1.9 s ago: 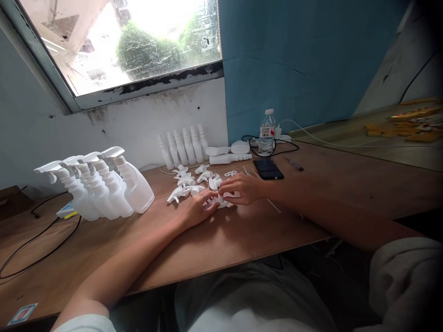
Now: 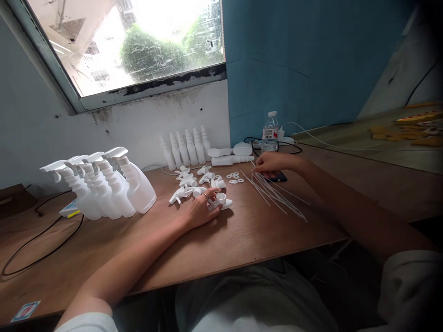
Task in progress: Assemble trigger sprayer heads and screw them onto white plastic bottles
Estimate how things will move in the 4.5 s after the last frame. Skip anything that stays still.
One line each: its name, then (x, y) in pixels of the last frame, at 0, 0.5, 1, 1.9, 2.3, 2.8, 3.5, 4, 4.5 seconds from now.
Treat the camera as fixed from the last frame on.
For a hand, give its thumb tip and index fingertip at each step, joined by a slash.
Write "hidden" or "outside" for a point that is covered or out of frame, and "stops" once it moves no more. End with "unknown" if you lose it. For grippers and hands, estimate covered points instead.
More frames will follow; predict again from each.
thin white dip tube: (267, 181) (231, 163) (232, 161) (233, 155) (216, 161) (219, 157) (225, 165) (218, 159) (210, 159)
right hand: (248, 173)/(263, 174) (230, 188)/(232, 190) (217, 187)/(219, 190) (221, 184)/(221, 188) (219, 190)/(227, 195) (218, 190)/(225, 194) (219, 193)/(227, 197) (218, 190)/(228, 194) (220, 177)/(220, 185)

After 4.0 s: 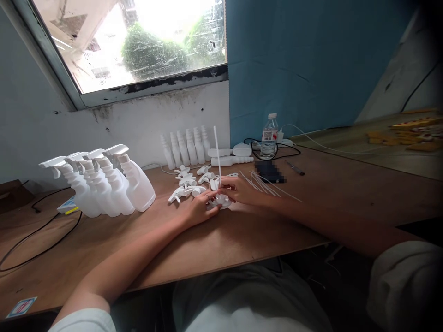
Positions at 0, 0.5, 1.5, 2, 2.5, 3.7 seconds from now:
white trigger sprayer head: (221, 201) (221, 199) (221, 200) (221, 200) (222, 199) (211, 193)
white plastic bottle: (242, 150) (242, 150) (241, 135) (232, 36) (203, 68) (228, 152)
left hand: (219, 206)/(222, 192) (219, 205)/(221, 193) (220, 206)/(221, 193) (220, 206)/(222, 195) (220, 206)/(222, 195) (212, 194)/(207, 186)
right hand: (217, 189)/(227, 194) (220, 176)/(219, 184) (245, 141)/(248, 126) (295, 11)/(265, 25) (215, 24)/(220, 2) (237, 138)/(250, 121)

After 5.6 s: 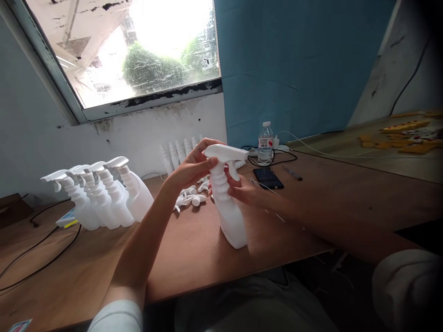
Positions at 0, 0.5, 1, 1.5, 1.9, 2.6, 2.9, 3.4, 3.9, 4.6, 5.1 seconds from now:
white trigger sprayer head: (226, 155) (215, 153) (210, 152) (206, 152) (207, 153) stops
white plastic bottle: (230, 212) (216, 207) (211, 206) (211, 205) (211, 206) (211, 207) stops
left hand: (218, 159)/(221, 148) (216, 162)/(203, 153) (209, 152)/(196, 154) (208, 159)/(190, 156) stops
right hand: (227, 189)/(213, 180) (216, 177)/(206, 174) (205, 170)/(197, 171) (204, 169)/(199, 173) (199, 171)/(200, 174) (202, 171)/(195, 175) (197, 171)/(198, 179) (234, 170)/(196, 182) (223, 173)/(197, 181) (222, 172)/(197, 180) (226, 165)/(197, 179)

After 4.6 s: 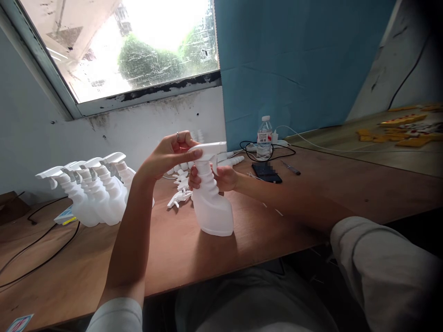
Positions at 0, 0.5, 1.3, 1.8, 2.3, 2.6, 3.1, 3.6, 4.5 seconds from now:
white trigger sprayer head: (208, 150) (208, 150) (185, 159) (125, 152) (128, 151) (133, 148) (130, 153) (126, 154) (121, 154)
white plastic bottle: (212, 205) (212, 204) (201, 212) (157, 199) (146, 193) (147, 190) (143, 194) stops
left hand: (206, 157)/(191, 153) (207, 156)/(191, 152) (205, 172)/(203, 161) (123, 151)/(130, 146) (125, 151)/(134, 147) (134, 149)/(137, 149) (131, 155)/(135, 158) (122, 159)/(127, 163) (123, 157)/(125, 157)
right hand: (221, 166)/(196, 175) (225, 160)/(196, 174) (195, 189)/(180, 181) (185, 199)/(181, 188) (186, 219)/(183, 210) stops

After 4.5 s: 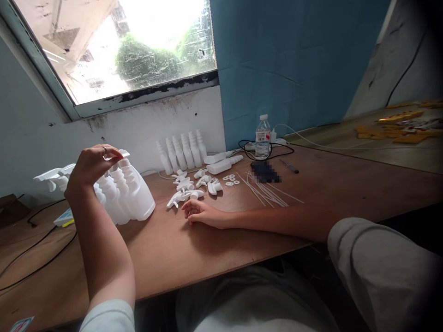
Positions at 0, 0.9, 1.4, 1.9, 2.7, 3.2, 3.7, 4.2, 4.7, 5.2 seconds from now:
white trigger sprayer head: (192, 194) (192, 194) (192, 194) (196, 194) (205, 208) (214, 209) (210, 211) stops
small white gasket ring: hidden (229, 183) (229, 183) (228, 184) (226, 185) (215, 196) hidden hidden hidden hidden
left hand: (121, 158)/(123, 158) (125, 160)/(125, 159) (162, 154)/(163, 155) (196, 199)/(203, 192) (205, 214)/(210, 203) (219, 216)/(217, 206) (217, 219)/(210, 198) (213, 217)/(212, 212) (214, 215)/(212, 213) (213, 217)/(208, 203)
right hand: (188, 221)/(184, 211) (188, 221)/(184, 212) (223, 180)/(224, 182) unknown

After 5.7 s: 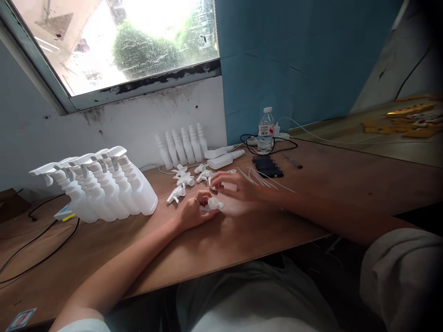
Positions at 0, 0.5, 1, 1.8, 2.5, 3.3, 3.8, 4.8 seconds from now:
white trigger sprayer head: (213, 204) (213, 204) (213, 204) (217, 204) (217, 204) (212, 185) (268, 131) (334, 93)
thin white dip tube: hidden hidden (268, 188) (228, 147) (205, 154) (192, 154) (235, 116) (278, 131)
white plastic bottle: (224, 160) (224, 160) (224, 160) (224, 160) (224, 160) (224, 160) (228, 157) (196, 167)
left hand: (214, 210)/(210, 196) (216, 209)/(214, 200) (215, 209)/(213, 194) (219, 210)/(217, 209) (219, 209)/(215, 210) (217, 194)/(210, 176) (229, 162)/(226, 153) (179, 181)/(180, 167)
right hand: (219, 189)/(213, 187) (246, 173)/(260, 175) (252, 183)/(263, 183) (223, 183)/(223, 186) (216, 192)/(219, 195) (224, 187)/(211, 188) (258, 136)/(264, 125) (325, 100)/(321, 101)

